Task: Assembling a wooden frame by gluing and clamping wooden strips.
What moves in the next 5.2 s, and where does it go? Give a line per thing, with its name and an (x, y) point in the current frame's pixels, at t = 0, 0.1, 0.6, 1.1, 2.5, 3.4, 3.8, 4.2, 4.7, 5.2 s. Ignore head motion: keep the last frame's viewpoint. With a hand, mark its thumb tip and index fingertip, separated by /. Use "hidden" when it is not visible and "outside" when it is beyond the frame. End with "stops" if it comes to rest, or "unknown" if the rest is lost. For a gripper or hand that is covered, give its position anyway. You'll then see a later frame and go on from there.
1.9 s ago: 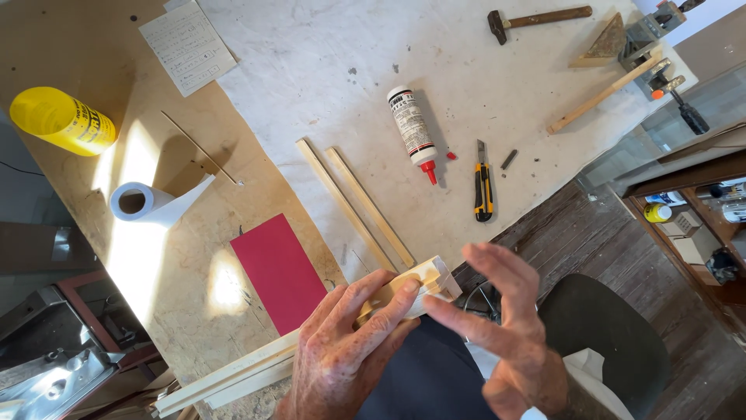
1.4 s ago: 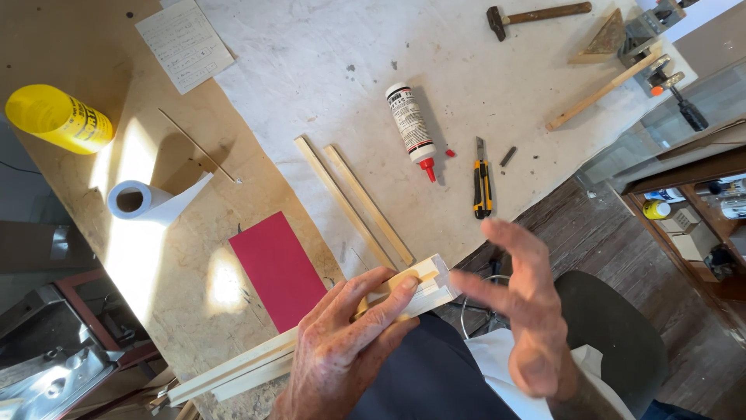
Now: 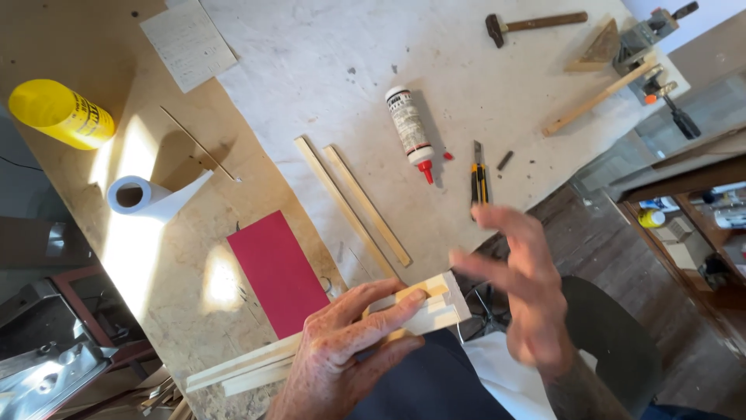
long thin wooden strip: (305, 339) (310, 342) (319, 349) (327, 353) (285, 375) (314, 364) (327, 351) (369, 294) (443, 237) (570, 160)
short thin wooden strip: (344, 351) (347, 353) (357, 362) (359, 367) (321, 382) (350, 379) (360, 364) (387, 305) (455, 249) (586, 167)
left hand: (421, 344)/(421, 299) (422, 344)/(423, 300) (427, 359)/(432, 316) (421, 364)/(421, 314) (410, 342)/(409, 315) (411, 365)/(405, 321) (421, 345)/(415, 302) (418, 288)/(417, 258) (452, 266)/(453, 231) (593, 171)/(598, 148)
right hand: (551, 349)/(455, 270) (544, 349)/(452, 261) (562, 352)/(457, 263) (560, 386)/(474, 299) outside/(443, 323) (554, 386)/(473, 305) (555, 386)/(488, 306) (582, 240)/(540, 223) (536, 218)/(516, 212) (537, 218)/(508, 223)

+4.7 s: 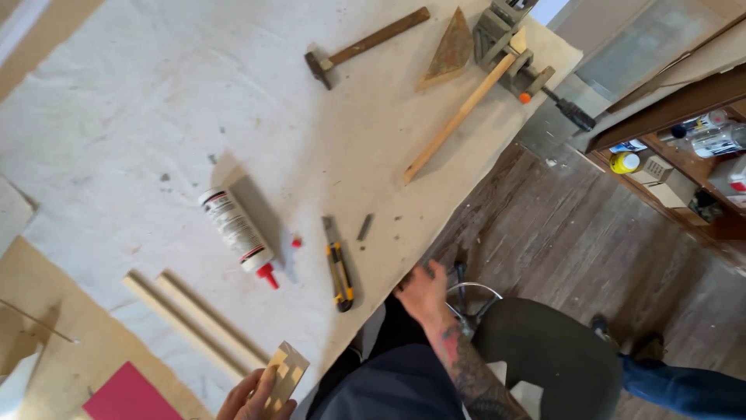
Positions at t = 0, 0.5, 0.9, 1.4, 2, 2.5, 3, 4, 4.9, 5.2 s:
long thin wooden strip: (266, 379) (311, 328) (248, 344) (319, 231) outside outside outside (281, 119) (282, 121) (288, 122)
short thin wooden strip: (283, 387) (337, 326) (288, 339) (358, 249) (482, 51) (455, 106) (456, 111) (310, 186) (316, 181) (316, 181)
yellow and black utility knife: (338, 268) (338, 268) (338, 268) (338, 268) (338, 268) (338, 268) (338, 268) hidden (326, 249) (348, 180)
left hand: (288, 405)/(271, 373) (362, 314)/(356, 288) (382, 308)/(401, 285) (461, 278)/(455, 278) (533, 40)/(545, 27) (477, 83)/(483, 66) (480, 75)/(482, 78) (350, 169)/(353, 166) (341, 272)/(320, 259) (362, 193)/(344, 186)
right hand: (429, 262)/(407, 259) (426, 266)/(398, 277) (433, 226)/(414, 197) (369, 273)/(328, 212) outside outside outside (306, 139)/(283, 107) (305, 131)/(278, 109) (361, 100)/(343, 74)

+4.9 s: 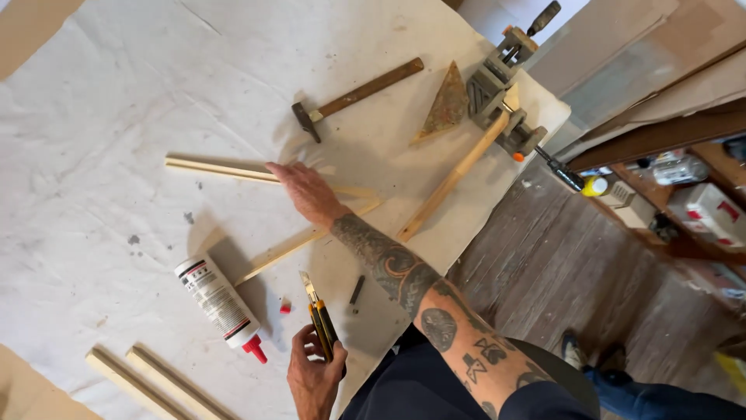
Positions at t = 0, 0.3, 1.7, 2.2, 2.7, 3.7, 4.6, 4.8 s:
yellow and black utility knife: (322, 322) (347, 255) (566, 98) (564, 98) (563, 102) (567, 93) (570, 98) (572, 98)
left hand: (338, 348)/(315, 331) (362, 269)/(342, 257) (514, 131)/(498, 124) (513, 134)/(496, 123) stops
right hand: (296, 188)/(266, 166) (364, 176)/(347, 154) (539, 89)/(533, 79) (539, 102)/(528, 88) (538, 103)/(526, 94) (534, 95)/(527, 85) (533, 99)/(529, 86) (540, 103)/(537, 92)

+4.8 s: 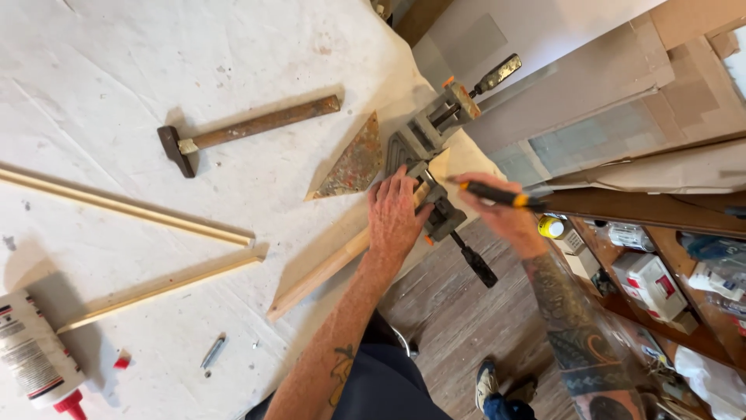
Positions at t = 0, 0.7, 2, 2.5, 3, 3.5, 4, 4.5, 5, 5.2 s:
long thin wooden strip: (119, 207) (119, 207) (119, 207) (119, 207) (119, 207) (119, 207) (153, 213) (177, 159) (365, 36) (358, 56)
short thin wooden strip: (161, 292) (161, 292) (161, 292) (161, 292) (161, 292) (161, 292) (176, 291) (206, 273) (355, 209) (362, 225)
yellow and black utility knife: (495, 194) (338, 391) outside outside outside stops
left hand: (431, 208)/(414, 187) outside unknown
right hand: (459, 190)/(457, 177) (313, 389)/(305, 372) outside outside outside outside (192, 229)/(192, 217) (240, 197)/(228, 160) (391, 95)/(394, 68) (387, 104)/(384, 76)

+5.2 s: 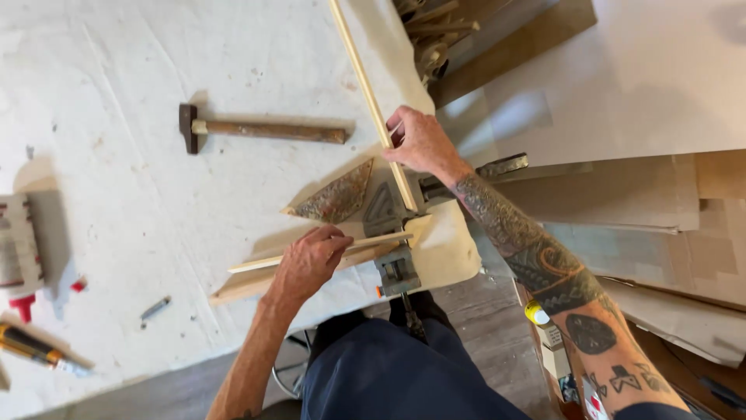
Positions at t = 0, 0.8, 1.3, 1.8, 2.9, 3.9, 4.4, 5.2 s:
long thin wooden strip: (373, 103) (376, 112) (378, 119) (378, 121) (380, 118) (385, 125) stops
short thin wooden strip: (321, 252) (326, 254) (326, 254) (326, 254) (326, 254) (336, 251) stops
paint-stained wooden triangle: (338, 196) (345, 189) (377, 203) (385, 203) (387, 199) stops
thick mitred wooden batten: (309, 271) (309, 271) (309, 271) (309, 271) (309, 271) (357, 257) (358, 251) (358, 251)
left hand: (342, 248)/(350, 244) (327, 193)/(329, 169) (363, 205)/(360, 184) (370, 205)/(370, 186) (372, 208)/(372, 192) (353, 267)/(371, 253) (393, 250)/(393, 242) (395, 250)/(395, 243)
right hand: (384, 154)/(392, 127) (383, 156)/(390, 135) (389, 140)/(391, 129) (386, 139)/(389, 130) (394, 147)/(392, 134) (429, 324)/(429, 302) (415, 347)/(426, 322) (421, 327)/(400, 337)

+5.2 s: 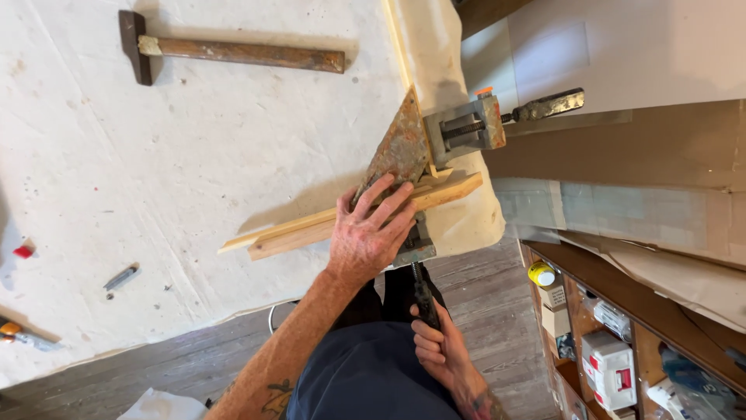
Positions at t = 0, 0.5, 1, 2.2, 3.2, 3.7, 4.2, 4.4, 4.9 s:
left hand: (414, 216)/(414, 207) (413, 214)/(415, 204) (418, 217)/(419, 203) (433, 203)/(446, 159) (433, 203)/(445, 161) (431, 204)/(448, 160) stops
right hand: (436, 301)/(412, 313) (439, 299)/(410, 306) (443, 296)/(423, 309) (551, 129)/(549, 72) (558, 130)/(554, 97) (559, 103)/(554, 111) (551, 90)/(568, 118) (534, 127)/(534, 106) (526, 144)/(556, 133)

